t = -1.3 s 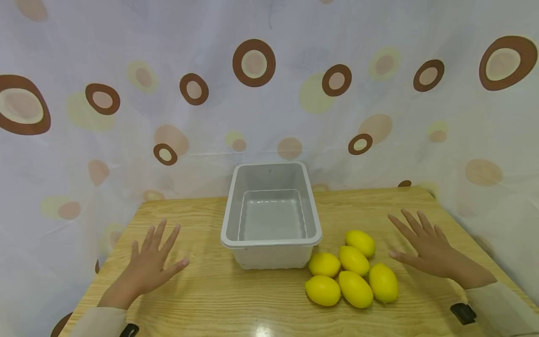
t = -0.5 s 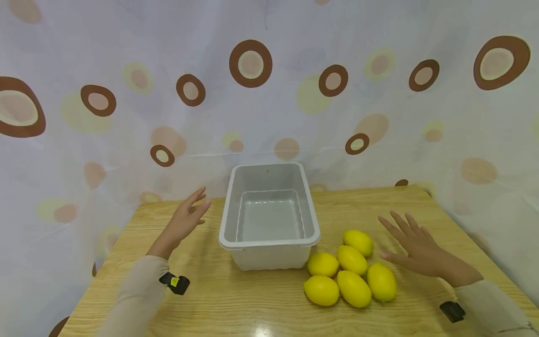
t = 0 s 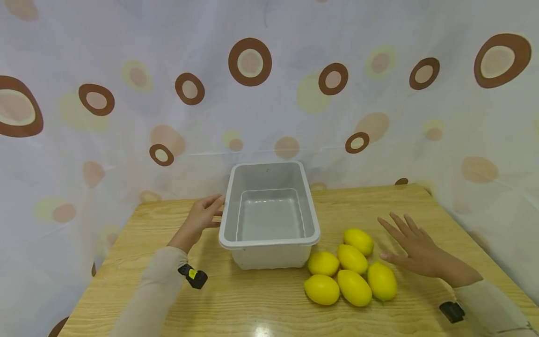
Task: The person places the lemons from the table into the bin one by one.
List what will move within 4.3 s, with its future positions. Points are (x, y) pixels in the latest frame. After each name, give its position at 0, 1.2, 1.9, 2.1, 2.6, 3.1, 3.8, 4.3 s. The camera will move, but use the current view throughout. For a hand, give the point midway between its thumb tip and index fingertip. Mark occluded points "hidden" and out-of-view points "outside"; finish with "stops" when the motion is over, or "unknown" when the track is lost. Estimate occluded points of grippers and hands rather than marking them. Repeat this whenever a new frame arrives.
yellow lemon: (382, 281) (382, 281) (381, 280) (380, 281) (381, 280) (390, 282) (381, 256) (355, 229)
right hand: (382, 232) (381, 249) (375, 276) (373, 275) (373, 274) (383, 276) (375, 249) (351, 223)

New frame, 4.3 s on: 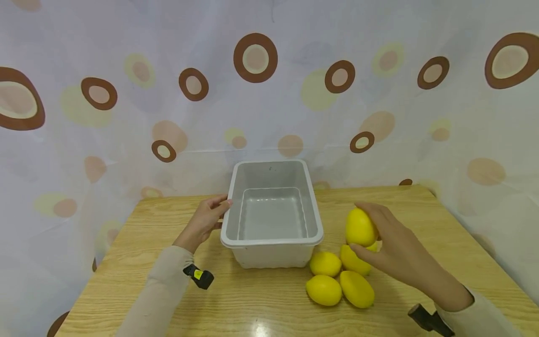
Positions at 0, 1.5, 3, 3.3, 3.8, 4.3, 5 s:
yellow lemon: (360, 229) (278, 175) (283, 216) (285, 219) (284, 218) (280, 216) (284, 213)
right hand: (357, 223) (280, 176) (290, 215) (293, 221) (288, 205) (284, 206) (273, 199)

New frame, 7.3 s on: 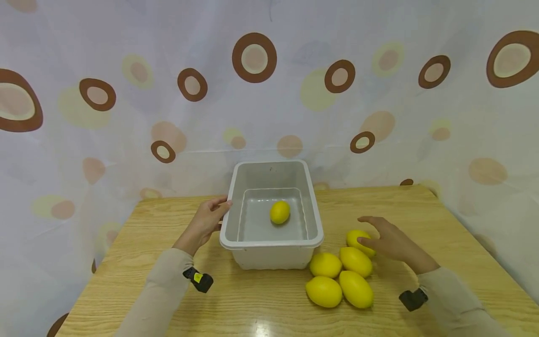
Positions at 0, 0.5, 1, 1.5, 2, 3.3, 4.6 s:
yellow lemon: (360, 242) (360, 241) (360, 241) (365, 241) (369, 221) (320, 176) (279, 183)
right hand: (359, 226) (355, 231) (354, 231) (359, 230) (363, 210) (315, 169) (281, 183)

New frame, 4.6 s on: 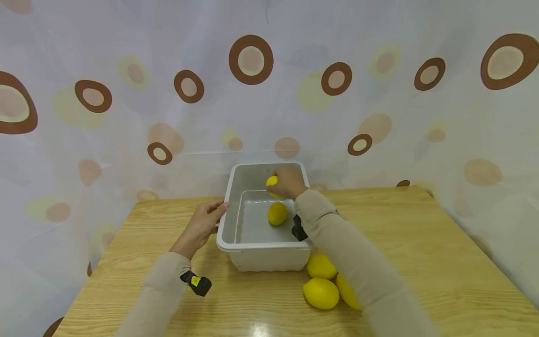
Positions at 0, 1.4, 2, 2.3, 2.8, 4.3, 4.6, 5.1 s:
yellow lemon: (275, 185) (285, 214) (286, 220) (280, 240) stops
right hand: (278, 185) (289, 203) (290, 205) (289, 206) (283, 207) (295, 175) (326, 192) (344, 237)

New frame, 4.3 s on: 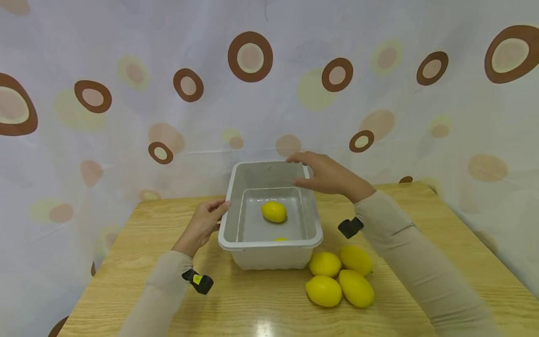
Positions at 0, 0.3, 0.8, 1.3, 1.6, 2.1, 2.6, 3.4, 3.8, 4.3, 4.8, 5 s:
yellow lemon: (355, 260) (355, 260) (355, 260) (355, 260) (354, 260) (356, 259) (367, 251) (378, 220) (367, 197) (338, 170) (306, 159) (293, 160)
right hand: (296, 173) (328, 190) (346, 235) (346, 247) (345, 250) (347, 250) (360, 241) (371, 209) (361, 187) (332, 161) (301, 153) (291, 156)

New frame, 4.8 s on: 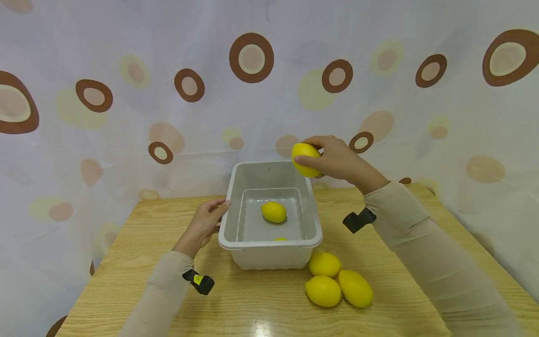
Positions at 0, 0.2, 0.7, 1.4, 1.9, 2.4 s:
yellow lemon: (307, 159) (294, 160) (275, 168) (278, 183) (282, 196) (287, 211)
right hand: (301, 154) (291, 156) (273, 164) (280, 185) (286, 197) (290, 205)

